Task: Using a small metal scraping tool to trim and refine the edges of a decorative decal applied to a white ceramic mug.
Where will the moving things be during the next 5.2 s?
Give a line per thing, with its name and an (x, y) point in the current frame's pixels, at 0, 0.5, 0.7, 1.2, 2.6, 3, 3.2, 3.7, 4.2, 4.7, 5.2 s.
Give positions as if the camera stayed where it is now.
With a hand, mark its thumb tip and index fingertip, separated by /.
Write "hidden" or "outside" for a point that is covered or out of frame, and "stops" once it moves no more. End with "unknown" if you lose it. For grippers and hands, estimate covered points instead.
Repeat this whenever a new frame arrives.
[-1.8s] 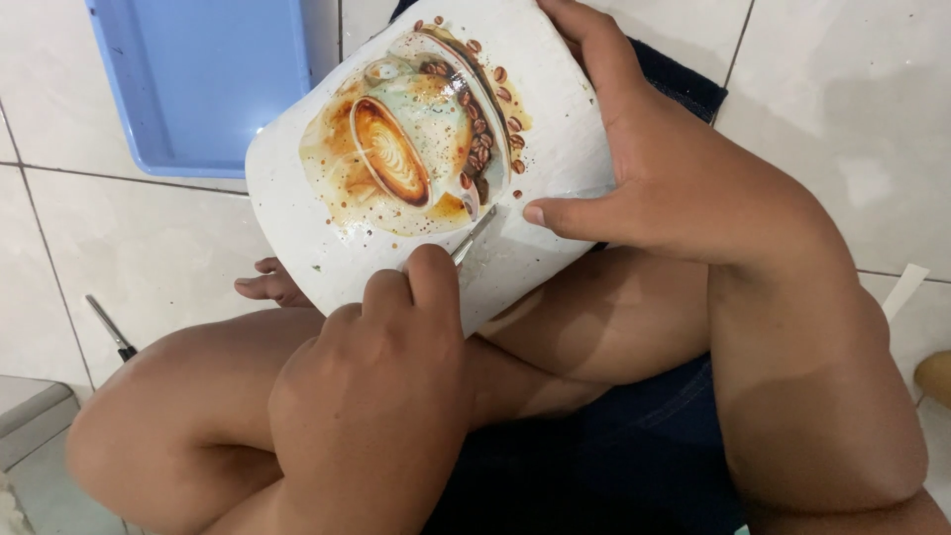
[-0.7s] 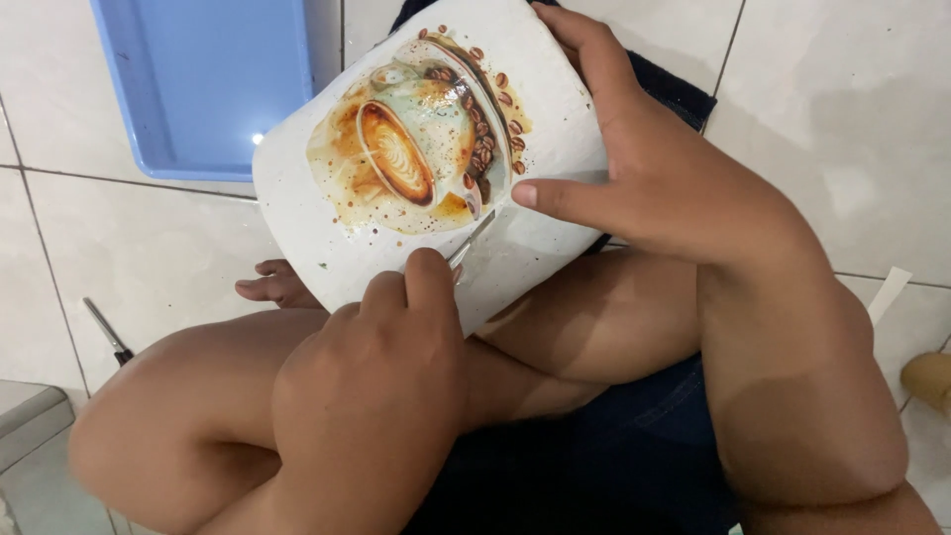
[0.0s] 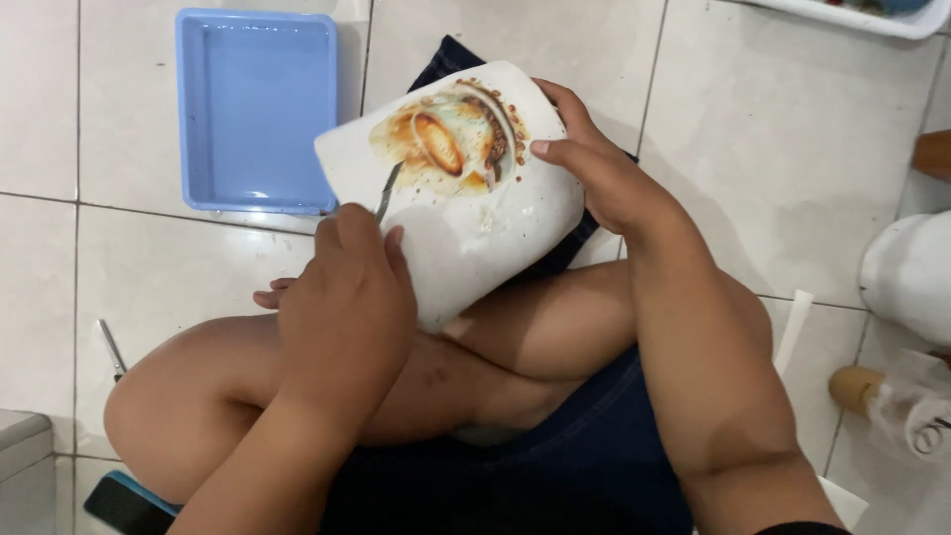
white ceramic mug with coffee decal: (452, 186) (425, 162) (420, 162) (414, 163) (414, 164) (414, 166) (416, 164) stops
small metal scraping tool: (382, 208) (319, 172) (432, 262) (458, 236) (457, 240) (457, 241) (452, 242) (428, 232) (425, 232) (426, 231) (429, 219)
left hand: (389, 234)/(362, 248) (345, 208)/(324, 225) (431, 278)/(420, 296) (452, 264)/(444, 270) (448, 275)/(443, 276) (448, 276)/(441, 279) (443, 270)/(435, 279) (397, 263)/(405, 253) (389, 261)/(398, 249) (381, 265)/(401, 261) (367, 245)/(385, 242)
right hand: (533, 149)/(524, 85) (497, 186)/(546, 121) (486, 191)/(545, 124) (466, 199)/(544, 123) (466, 200)/(544, 125) (464, 200)/(542, 125) (463, 198)/(542, 124) (464, 199)/(543, 125) (466, 198)/(545, 123) (475, 196)/(539, 129) (477, 193)/(543, 127)

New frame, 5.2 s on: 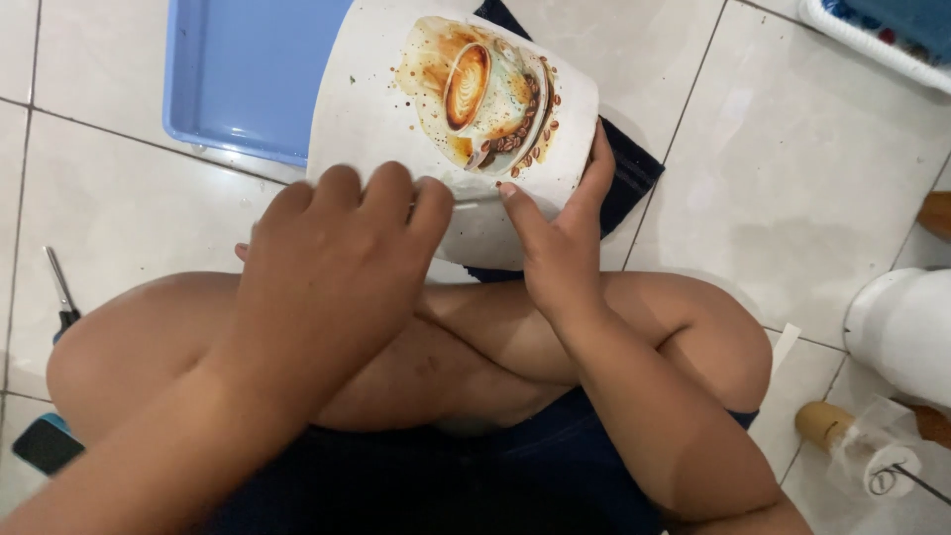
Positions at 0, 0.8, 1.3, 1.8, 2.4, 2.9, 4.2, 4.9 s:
white ceramic mug with coffee decal: (450, 131) (460, 116) stops
small metal scraping tool: (455, 204) (459, 188) (463, 186) (456, 191) (466, 202) (466, 204) (463, 189) (465, 194)
left hand: (380, 222)/(401, 223) (381, 176)/(401, 187) (383, 169)/(403, 189) (375, 174)/(398, 196) (394, 195)/(411, 208) (396, 204)/(410, 206) (382, 170)/(401, 189) (379, 184)/(406, 210)
right hand: (508, 182)/(590, 120) (513, 181)/(597, 113) (512, 180)/(596, 112) (513, 183)/(601, 115) (532, 195)/(600, 111) (521, 188)/(600, 112) stops

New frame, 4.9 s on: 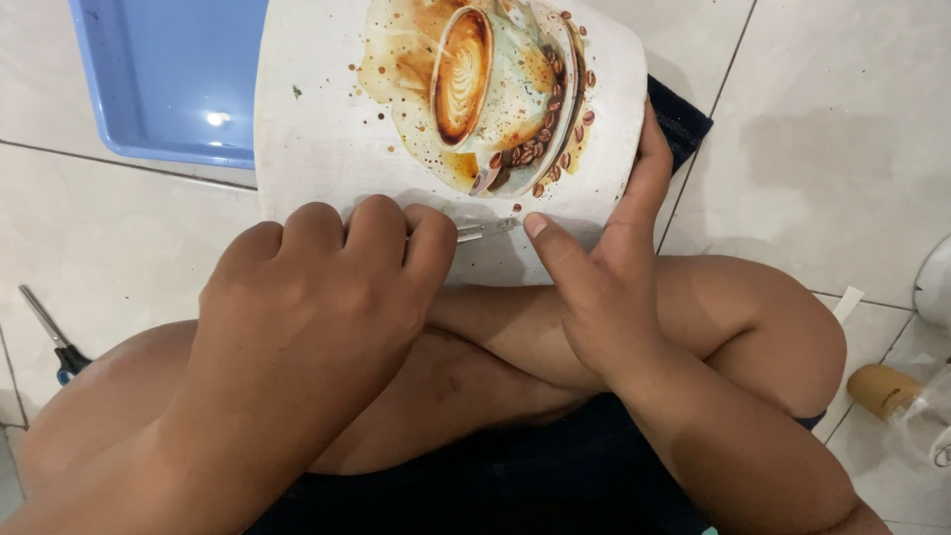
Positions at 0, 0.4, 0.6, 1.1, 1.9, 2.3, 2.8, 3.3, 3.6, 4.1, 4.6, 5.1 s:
white ceramic mug with coffee decal: (449, 126) (448, 112) (450, 129) (451, 132) (448, 133) (436, 154) (427, 154) stops
small metal scraping tool: (461, 233) (460, 229) (410, 238) (440, 251) (406, 248) (454, 263) (481, 260) (482, 259) (485, 253) (484, 257) (473, 276) (451, 263)
left hand: (349, 237)/(386, 268) (355, 234)/(384, 264) (311, 263)/(340, 263) (347, 263)/(372, 284) (344, 299)/(350, 301) (451, 301)/(437, 314) (479, 290)/(460, 307) (481, 287)/(464, 307) (479, 290)/(465, 303) (469, 304)/(464, 312) (461, 317)/(449, 326) (405, 299)/(409, 294)
right hand: (535, 216)/(637, 100) (543, 213)/(650, 86) (541, 217)/(642, 98) (535, 215)/(640, 101) (575, 201)/(644, 104) (529, 219)/(634, 127) (500, 224)/(624, 130) (500, 224)/(622, 131) (498, 222)/(620, 130) (500, 222)/(620, 132) (506, 220)/(621, 130) (517, 227)/(622, 136)

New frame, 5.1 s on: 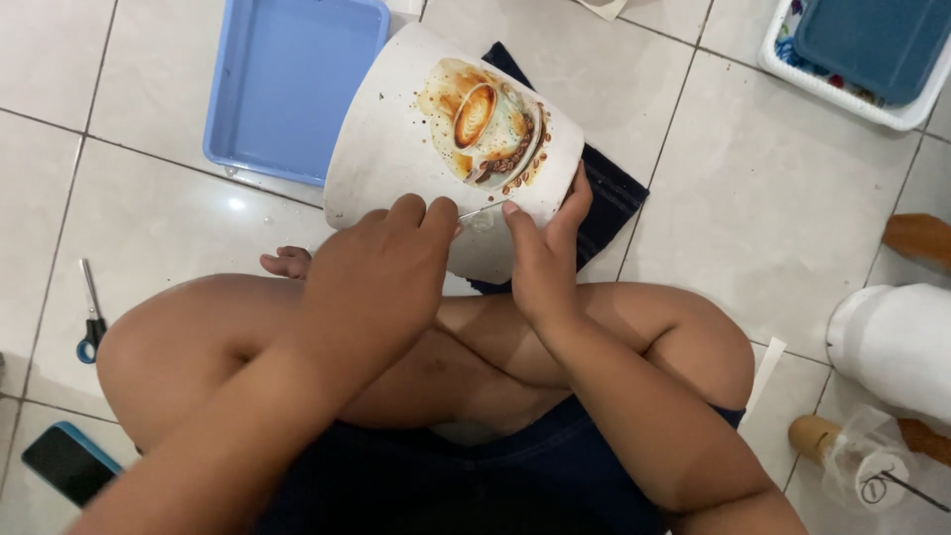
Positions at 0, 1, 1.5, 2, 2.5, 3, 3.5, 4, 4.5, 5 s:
white ceramic mug with coffee decal: (452, 153) (458, 145) (456, 147) (456, 147) (456, 146) (456, 147) (456, 149) (463, 148) (470, 179) (486, 215)
small metal scraping tool: (461, 218) (474, 213) (473, 213) (469, 217) (469, 217) (469, 220) (469, 223) (355, 119) (393, 177) (483, 219)
left hand: (426, 239)/(427, 240) (429, 237)/(438, 241) (430, 234)/(437, 243) (428, 237)/(434, 247) (427, 241)/(432, 251) (427, 241)/(433, 255) (431, 246)/(436, 256) (371, 156)/(341, 160) (388, 210)/(367, 225) (471, 229)/(449, 235)
right hand: (506, 206)/(577, 161) (520, 200)/(580, 154) (518, 202)/(578, 155) (519, 202)/(578, 155) (517, 200)/(578, 155) (529, 209)/(577, 155) (525, 205)/(578, 157) (522, 193)/(583, 157) (554, 156)/(571, 113) (555, 201)/(549, 115)

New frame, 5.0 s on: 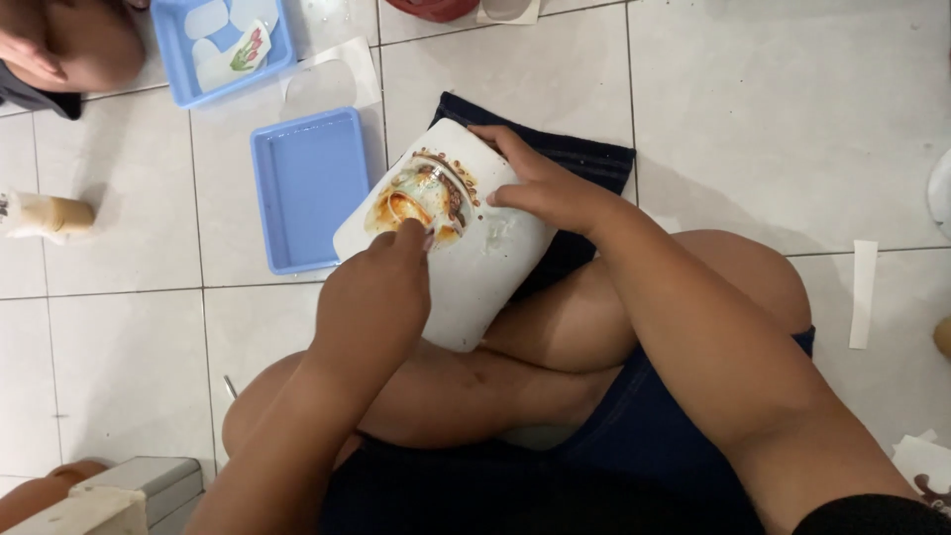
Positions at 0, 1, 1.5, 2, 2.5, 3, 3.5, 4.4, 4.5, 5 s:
white ceramic mug with coffee decal: (443, 233) (441, 209) (444, 208) (443, 209) (445, 209) (444, 212) (434, 238) (398, 196) (391, 198) (395, 211)
small metal scraping tool: (429, 238) (458, 230) (457, 231) (456, 231) (456, 234) (434, 231) (404, 220) (342, 197) (406, 245) (473, 260)
left hand: (419, 250)/(410, 260) (427, 258)/(436, 260) (419, 273)/(435, 262) (414, 277)/(431, 265) (415, 273)/(434, 268) (424, 245)/(408, 249) unknown
right hand: (489, 199)/(464, 132) (483, 197)/(464, 126) (486, 198)/(463, 127) (483, 199)/(464, 126) (487, 200)/(465, 126) (484, 195)/(465, 126) (483, 184)/(473, 122) (471, 206)/(468, 124) (467, 218)/(463, 132) (464, 224)/(459, 145)

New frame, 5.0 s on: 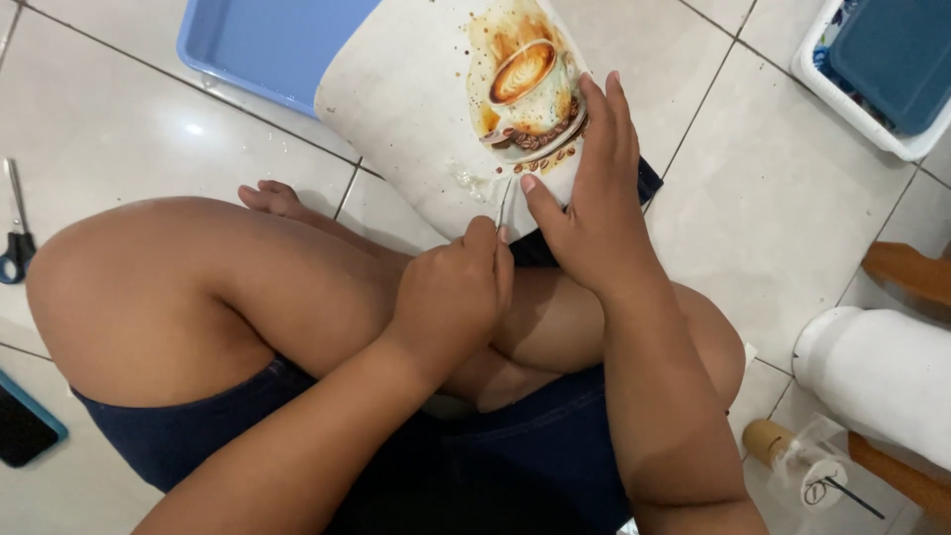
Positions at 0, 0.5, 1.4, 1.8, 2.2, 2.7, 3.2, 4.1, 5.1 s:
small metal scraping tool: (501, 218) (502, 219) (499, 219) (499, 220) (486, 215) (438, 176) (446, 164) (461, 163) (471, 166)
left hand: (502, 239)/(485, 257) (502, 237)/(483, 253) (500, 240)/(483, 254) (497, 243)/(483, 257) (488, 234)/(467, 252) (399, 185)/(450, 170) (416, 169)/(453, 160) (426, 155)/(452, 165) (444, 156)/(466, 165)

